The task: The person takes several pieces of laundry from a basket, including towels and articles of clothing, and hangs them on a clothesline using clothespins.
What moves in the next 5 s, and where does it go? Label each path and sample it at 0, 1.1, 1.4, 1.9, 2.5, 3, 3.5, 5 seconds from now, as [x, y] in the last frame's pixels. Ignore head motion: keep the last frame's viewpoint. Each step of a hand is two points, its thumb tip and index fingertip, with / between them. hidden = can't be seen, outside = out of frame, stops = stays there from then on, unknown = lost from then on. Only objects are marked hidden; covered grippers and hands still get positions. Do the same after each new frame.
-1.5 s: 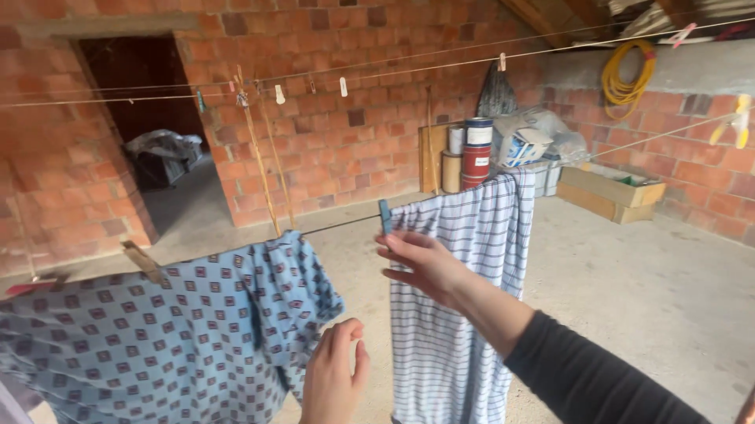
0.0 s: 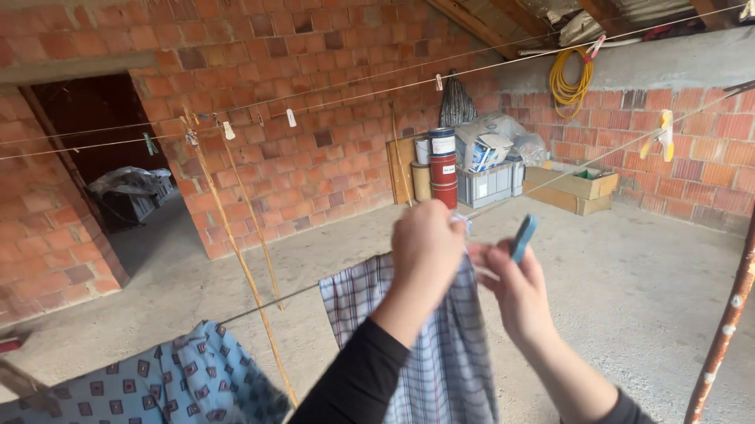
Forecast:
white and blue plaid cloth: [431, 336] [455, 211] [496, 351] outside outside [429, 418] [409, 397] [396, 380]
blue clothespin: [523, 238] outside [525, 307] outside outside [500, 376] [458, 337] [466, 285]
left hand: [458, 225]/[448, 228] outside/[468, 5] [455, 276]/[427, 293] outside [379, 383]/[391, 378] [398, 353]/[418, 350] [375, 354]/[383, 372] [335, 312]/[341, 300]
right hand: [492, 252]/[493, 254] outside [483, 316]/[484, 315] outside [484, 413]/outside [474, 372]/[452, 377] [428, 337]/[436, 358] [445, 282]/[441, 293]

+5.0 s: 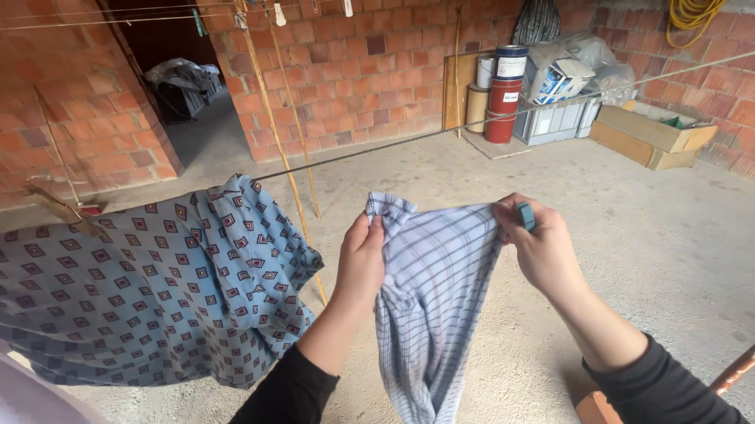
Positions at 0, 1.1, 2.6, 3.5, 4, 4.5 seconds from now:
white and blue plaid cloth: [431, 294] [447, 242] [457, 130] [474, 221] [477, 217] [513, 219]
blue clothespin: [525, 216] outside hidden [703, 105] [741, 62] outside
left hand: [379, 220]/[386, 210] [271, 160]/[250, 151] outside [345, 165]/[327, 197] [357, 168]/[337, 188] [327, 181]/[329, 188]
right hand: [501, 209]/[494, 219] [721, 140]/[727, 142] outside [666, 105]/[665, 109] [723, 63]/[734, 67] outside

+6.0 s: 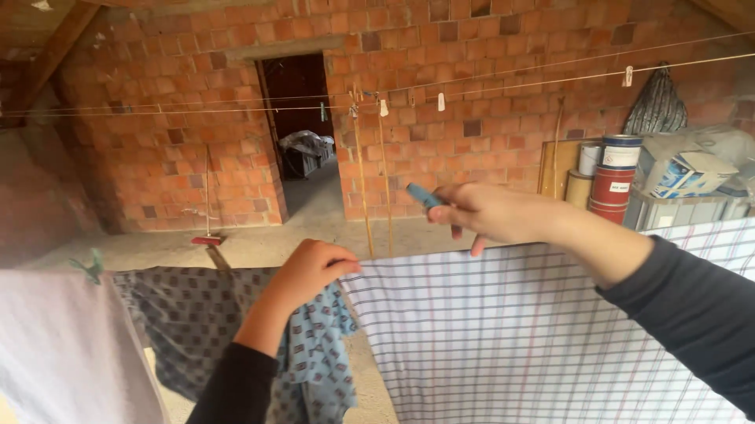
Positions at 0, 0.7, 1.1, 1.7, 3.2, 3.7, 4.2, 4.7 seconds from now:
white and blue plaid cloth: [531, 336] [492, 352] [506, 355] [528, 373] [582, 292] [552, 295] [589, 320] hidden
blue clothespin: [423, 197] [392, 239] [380, 251] [352, 257] [352, 257] [352, 257] [352, 257] hidden
left hand: [359, 273]/[362, 271] [357, 268]/[363, 266] [360, 275]/[366, 273] [332, 244]/[330, 231] outside outside [694, 268]/[696, 232] outside
right hand: [432, 211]/[440, 227] [402, 250]/[396, 226] [390, 258]/[387, 239] [405, 256]/[404, 206] outside outside outside outside

